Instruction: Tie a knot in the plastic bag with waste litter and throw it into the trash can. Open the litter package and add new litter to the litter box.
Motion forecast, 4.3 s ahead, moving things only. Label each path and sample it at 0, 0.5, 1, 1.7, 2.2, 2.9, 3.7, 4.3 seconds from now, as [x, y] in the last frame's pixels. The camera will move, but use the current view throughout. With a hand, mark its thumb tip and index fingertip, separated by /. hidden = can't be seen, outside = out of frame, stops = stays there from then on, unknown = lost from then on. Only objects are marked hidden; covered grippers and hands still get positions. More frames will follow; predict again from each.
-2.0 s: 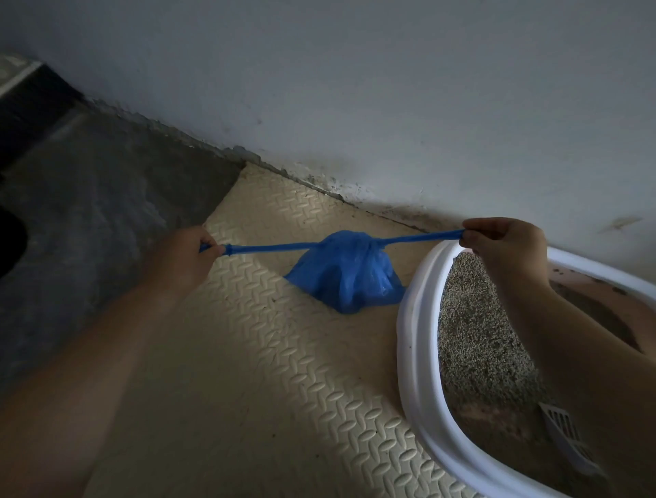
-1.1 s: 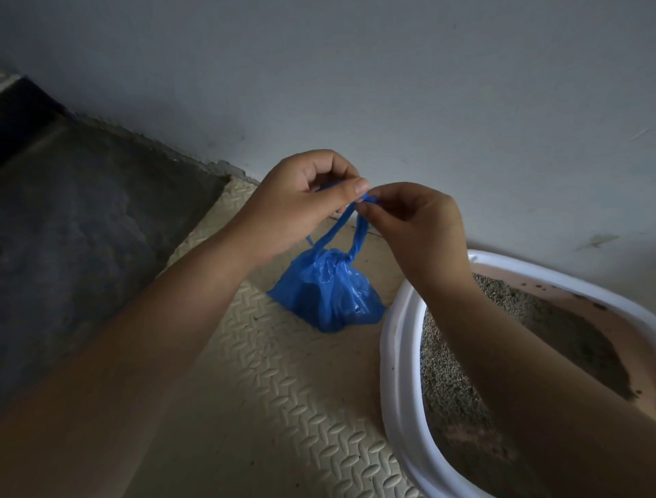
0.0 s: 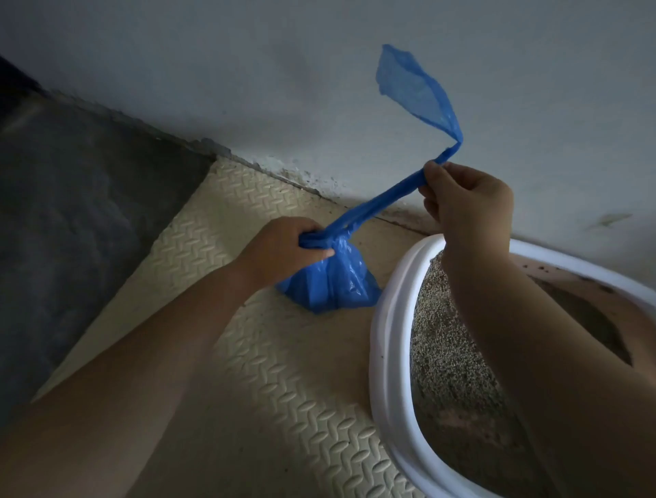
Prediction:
left hand: [333, 250]/[331, 244] [132, 36]/outside unknown
right hand: [432, 164]/[425, 164] outside unknown

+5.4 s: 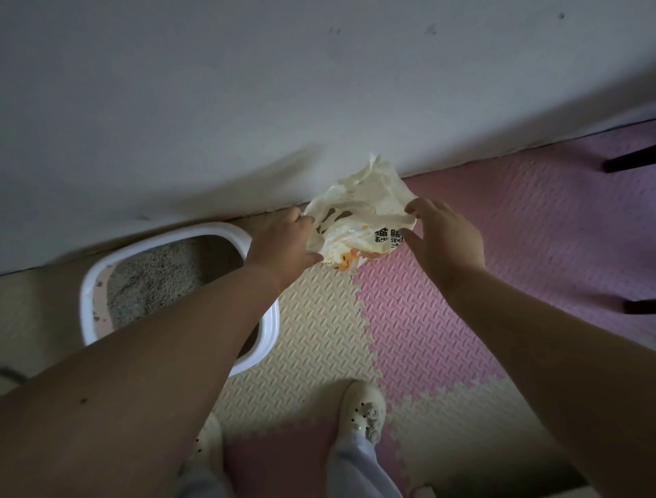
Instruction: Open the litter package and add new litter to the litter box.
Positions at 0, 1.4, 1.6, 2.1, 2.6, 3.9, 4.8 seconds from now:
cream and yellow cat litter package: [359, 221] [333, 431] [350, 429] [345, 376] [321, 392] [294, 391] [291, 372]
left hand: [323, 253]/[311, 218] [272, 384]/[269, 374] [311, 385]/[321, 346] [367, 329]/[364, 288] [366, 379]/[395, 337] [328, 365]/[338, 351] [337, 366]/[318, 364]
right hand: [403, 229]/[408, 208] [422, 455]/[426, 455] [395, 441]/[426, 421] [392, 350]/[396, 359] [371, 354]/[372, 364] [342, 361]/[349, 366] [352, 366]/[352, 361]

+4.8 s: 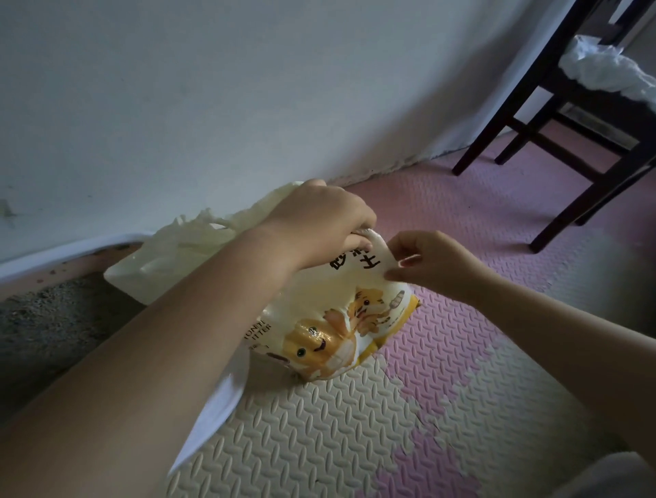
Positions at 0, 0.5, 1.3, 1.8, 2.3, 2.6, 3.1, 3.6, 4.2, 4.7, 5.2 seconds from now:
cream and yellow cat litter package: [313, 303] [286, 279] [283, 287] [260, 290] [265, 271] [259, 272] [269, 289] [272, 298] [256, 268] stops
left hand: [377, 239]/[354, 239] [331, 210]/[316, 203] [327, 245]/[300, 248] [286, 234]/[265, 244] [279, 212]/[256, 228] [272, 214]/[259, 208] [311, 240]/[287, 191] [289, 220]/[295, 224] [255, 184]/[261, 206] [220, 184]/[229, 211] [213, 187]/[229, 215]
right hand: [385, 279]/[383, 268] [368, 280]/[378, 287] [396, 315]/[397, 302] [391, 271]/[388, 277] [380, 211]/[375, 219] [367, 190]/[362, 199] [325, 193]/[321, 198] [326, 223]/[337, 200] [340, 234]/[329, 229] [330, 209]/[321, 202] [318, 212]/[309, 209]

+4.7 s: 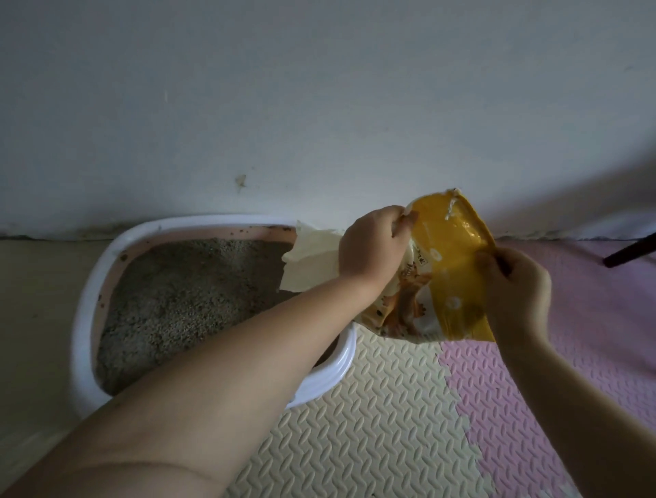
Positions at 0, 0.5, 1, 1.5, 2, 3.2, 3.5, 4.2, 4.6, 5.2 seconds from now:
cream and yellow cat litter package: [410, 279] [408, 283] [390, 270] [376, 265] [387, 271] [398, 323] [388, 315] [368, 306] [369, 303] [379, 306]
left hand: [410, 210]/[404, 231] [402, 210]/[402, 234] [369, 204]/[375, 225] [353, 206]/[361, 224] [369, 212]/[373, 228] [454, 291]/[436, 264] [435, 283]/[426, 260] [364, 246]/[359, 242] [289, 276]/[302, 230] [308, 293]/[314, 269]
right hand: [487, 256]/[478, 248] [475, 256]/[466, 251] [448, 232]/[440, 227] [437, 223]/[430, 217] [451, 233]/[443, 231] [484, 308]/[481, 317] [419, 297]/[421, 274] [367, 265]/[371, 247] [384, 264]/[384, 268] [408, 285]/[403, 283]

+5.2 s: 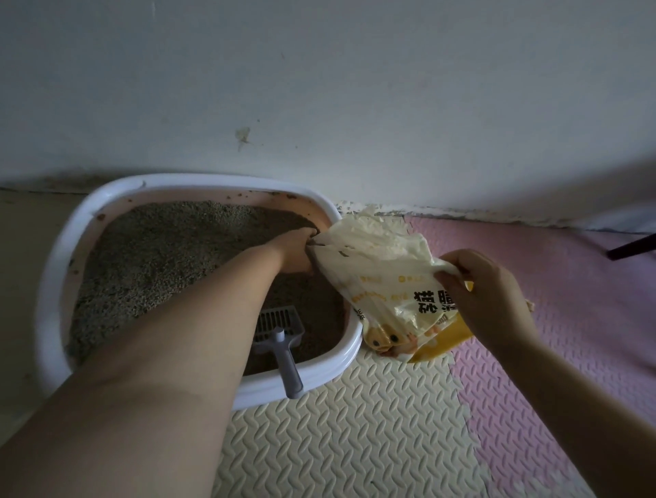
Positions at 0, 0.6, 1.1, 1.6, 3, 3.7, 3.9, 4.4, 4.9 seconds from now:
cream and yellow cat litter package: [398, 293] [396, 290] [392, 286] [393, 286] [493, 283] [558, 320] [556, 318] [546, 302] [488, 217]
left hand: [315, 272]/[322, 244] [330, 256]/[328, 239] [324, 253]/[338, 243] [329, 256]/[339, 240] [467, 207]/[472, 208] [636, 243]/[627, 228] [616, 282]/[599, 256] [566, 242]/[531, 260] [477, 149]/[450, 174]
right hand: [438, 273]/[433, 270] [436, 267]/[434, 265] [434, 262]/[432, 262] [435, 263]/[434, 261] [617, 272]/[617, 272] outside outside outside [632, 198]/[624, 199]

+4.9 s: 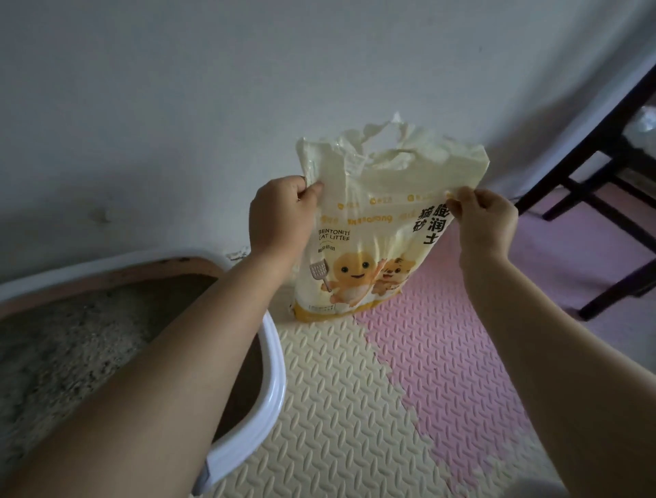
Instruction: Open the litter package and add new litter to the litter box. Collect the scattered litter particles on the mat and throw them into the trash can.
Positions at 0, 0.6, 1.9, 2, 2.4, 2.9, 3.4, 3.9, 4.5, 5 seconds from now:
cream and yellow cat litter package: [374, 228] [340, 209] [327, 221] [327, 221] [327, 221] [327, 221] [327, 221] [327, 221] hidden hidden
left hand: [317, 183]/[296, 213] [314, 205]/[302, 170] unknown
right hand: [458, 191]/[451, 194] [357, 240]/[369, 205] unknown

